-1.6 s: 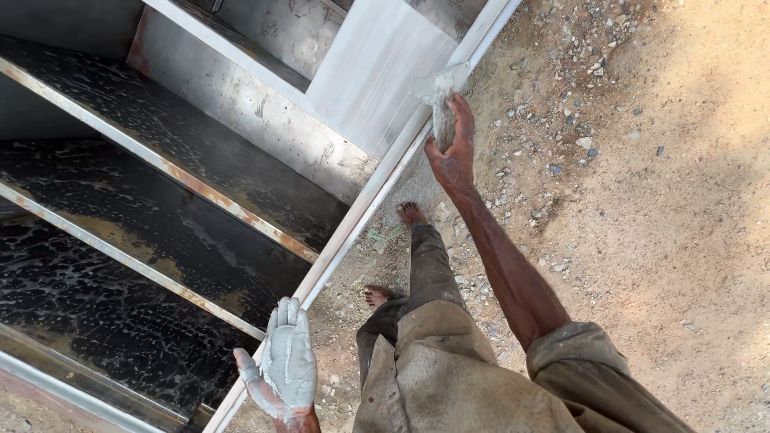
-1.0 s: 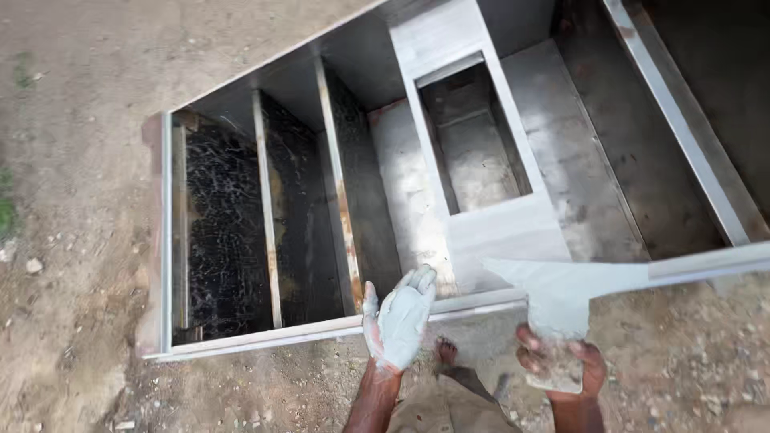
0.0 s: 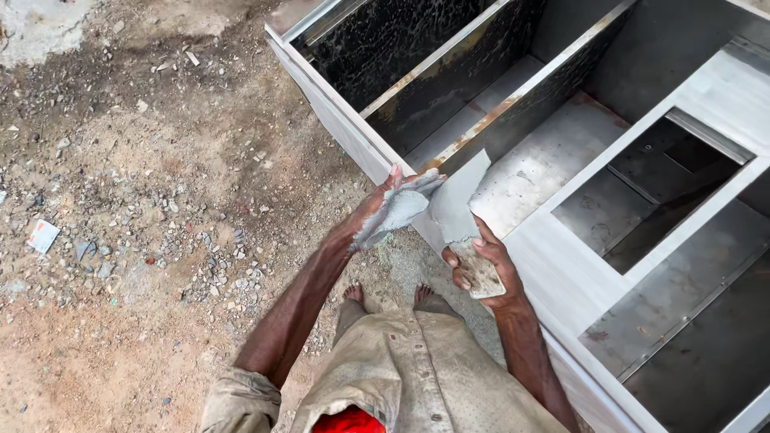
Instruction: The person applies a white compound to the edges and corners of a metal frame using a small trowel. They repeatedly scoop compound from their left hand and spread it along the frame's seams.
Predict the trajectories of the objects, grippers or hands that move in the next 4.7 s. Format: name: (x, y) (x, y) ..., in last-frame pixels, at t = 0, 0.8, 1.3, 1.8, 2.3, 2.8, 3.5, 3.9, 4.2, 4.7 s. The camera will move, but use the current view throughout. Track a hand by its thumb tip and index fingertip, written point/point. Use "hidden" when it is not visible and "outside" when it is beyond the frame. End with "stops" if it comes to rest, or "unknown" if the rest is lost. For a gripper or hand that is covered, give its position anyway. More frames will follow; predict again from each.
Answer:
T-shaped metal putty scraper: (461, 226) (412, 265) (389, 292) (333, 258) (360, 268) (424, 258) (437, 265) (475, 212) (501, 212) (502, 212)
left hand: (387, 161)/(424, 165) (346, 210)/(333, 157) (223, 259)/(294, 213) (266, 262)/(311, 230) (219, 291)/(265, 236) (293, 275)/(339, 238) (314, 242)/(353, 230) (314, 292)/(345, 276) (312, 305)/(343, 287) (322, 336)/(346, 312)
right hand: (478, 248)/(462, 212) (445, 248)/(403, 276) (416, 259)/(375, 291) (362, 305)/(334, 257) (387, 308)/(364, 267) (452, 270)/(421, 260) (461, 277)/(429, 264) (494, 231)/(475, 213) (534, 238)/(497, 206) (548, 197)/(508, 211)

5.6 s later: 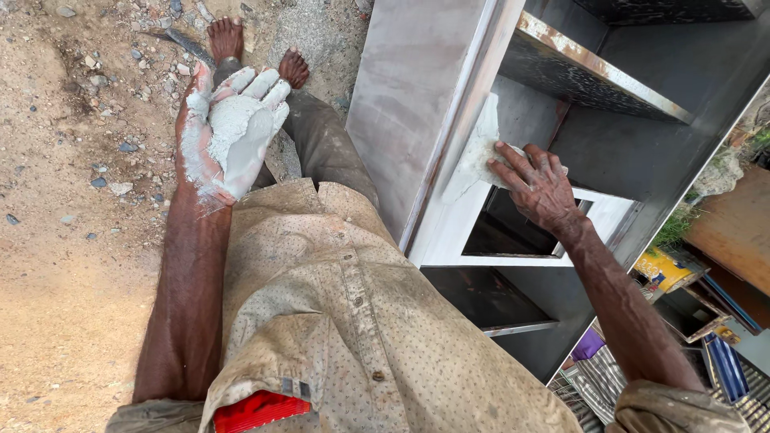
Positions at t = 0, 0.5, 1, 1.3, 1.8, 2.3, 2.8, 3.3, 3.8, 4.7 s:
T-shaped metal putty scraper: (484, 154) (508, 152) (478, 143) (475, 140) (521, 165) (512, 129) (509, 135) (508, 131) (508, 120) (504, 106)
left hand: (186, 77)/(250, 69) (182, 77)/(247, 66) (160, 82)/(224, 71) (151, 84)/(218, 71) (153, 75)/(222, 66) (177, 43)/(249, 44) outside/(276, 5) (194, 34)/(255, 46) (201, 82)/(257, 75) (233, 83)/(282, 78)
right hand: (521, 188)/(495, 163) (538, 188)/(512, 162) (523, 173)/(487, 151) (521, 170)/(484, 150) (551, 181)/(518, 158) (539, 165)/(521, 134) (530, 167)/(519, 137) (533, 168)/(519, 138) (540, 155)/(519, 129) (542, 139)/(519, 112)

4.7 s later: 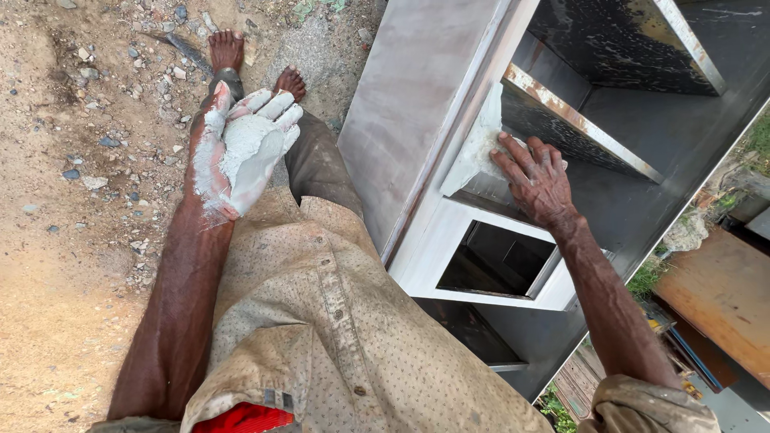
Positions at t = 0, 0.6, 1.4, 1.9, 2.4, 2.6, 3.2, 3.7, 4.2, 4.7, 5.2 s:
T-shaped metal putty scraper: (484, 147) (489, 131) (526, 155) (497, 139) (318, 183) (439, 137) (518, 109) (505, 115) (507, 103) (496, 108) (552, 86)
left hand: (212, 92)/(265, 93) (191, 87)/(251, 86) (185, 79)/(247, 77) (244, 70)/(294, 76) (333, 2)/(337, 41) outside (159, 1)/(212, 22) (161, 11)/(218, 30) (169, 19)/(227, 37) (127, 27)/(188, 50) (166, 11)/(227, 37)
right hand: (517, 182)/(496, 154) (532, 167)/(502, 142) (557, 184)/(533, 148) (509, 192)/(510, 140) (352, 237)/(346, 174) (439, 200)/(430, 138) (556, 143)/(531, 111) (544, 148)/(517, 120) (553, 138)/(518, 109) (542, 140)/(507, 115) (586, 140)/(566, 95)

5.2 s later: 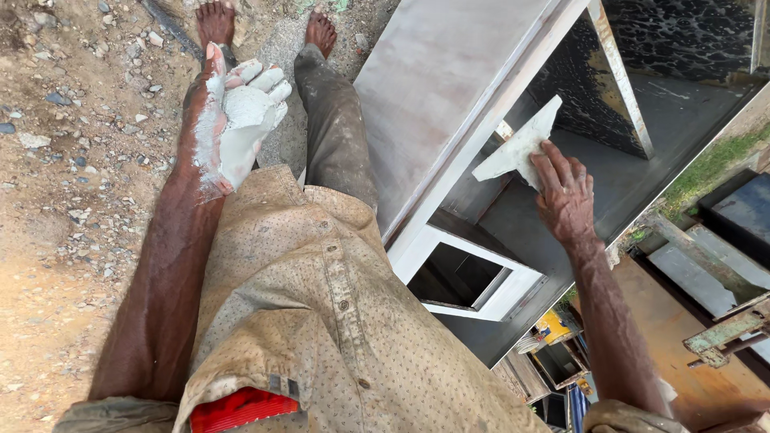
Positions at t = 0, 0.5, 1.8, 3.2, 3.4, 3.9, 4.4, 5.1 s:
T-shaped metal putty scraper: (525, 149) (501, 129) (538, 168) (525, 163) (547, 123) (528, 97) (533, 86) (539, 80)
left hand: (201, 49)/(249, 68) (202, 54)/(250, 66) (199, 57)/(249, 68) (210, 49)/(262, 70) (233, 52)/(280, 69) (237, 58)/(281, 70) (257, 59)/(297, 73) (228, 46)/(275, 64)
right hand: (543, 199)/(535, 160) (531, 165)/(515, 137) (575, 189)/(547, 156) (554, 185)/(531, 156) (562, 177)/(555, 135) (553, 139)/(541, 109) (568, 130)/(547, 97) (577, 107)/(551, 84)

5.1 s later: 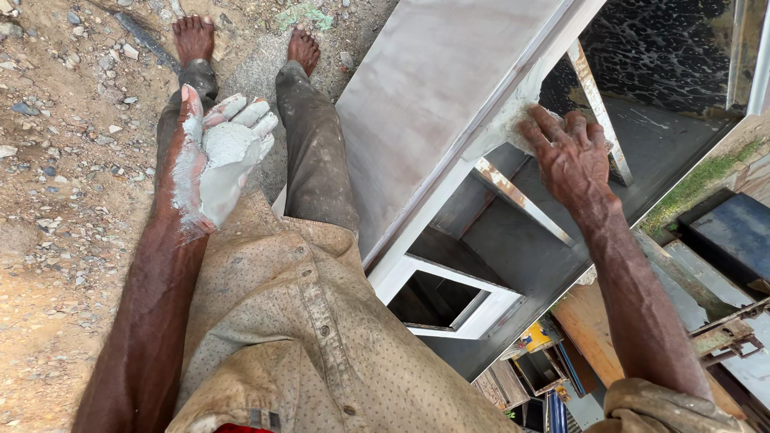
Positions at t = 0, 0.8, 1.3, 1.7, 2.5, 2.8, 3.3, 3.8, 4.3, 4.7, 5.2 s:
T-shaped metal putty scraper: (511, 120) (506, 205) (331, 139) (484, 176) (533, 165) (512, 242) outside outside (493, 14) (351, 185) (322, 298)
left hand: (178, 93)/(235, 104) (277, 66)/(375, 97) unknown
right hand: (548, 150)/(523, 125) (518, 259)/(505, 200) (322, 215)/(351, 146) (458, 239)/(465, 176) (527, 164)/(532, 167) (507, 218)/(497, 242) outside/(461, 28) outside outside/(491, 15) (356, 141)/(345, 189) (323, 268)/(312, 293)

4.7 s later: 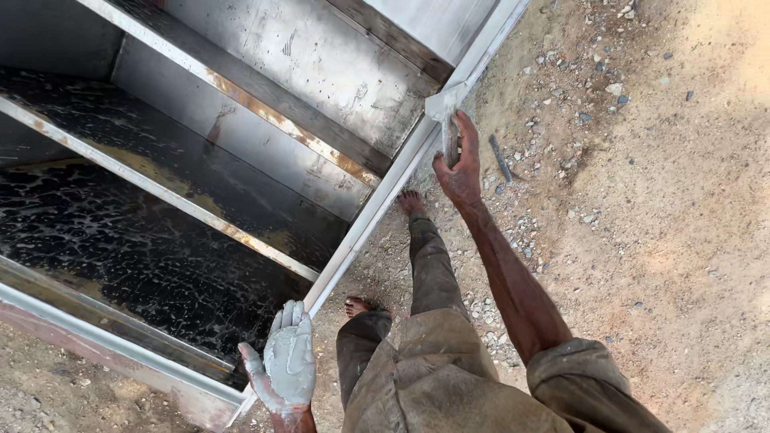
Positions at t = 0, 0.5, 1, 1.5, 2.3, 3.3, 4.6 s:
T-shaped metal putty scraper: (448, 115) (535, 8) (372, 193) (346, 285) (329, 357) (342, 392) (264, 244)
left hand: (236, 345)/(281, 307) (302, 246)/(345, 198) (287, 386)/(290, 305) outside/(262, 376) outside outside (485, 357)/(452, 322)
right hand: (440, 156)/(458, 116) (529, 68)/(540, 16) (414, 196)/(364, 201) (387, 260)/(340, 267) (345, 315)/(328, 368) (368, 359)/(342, 388) (294, 213)/(266, 244)

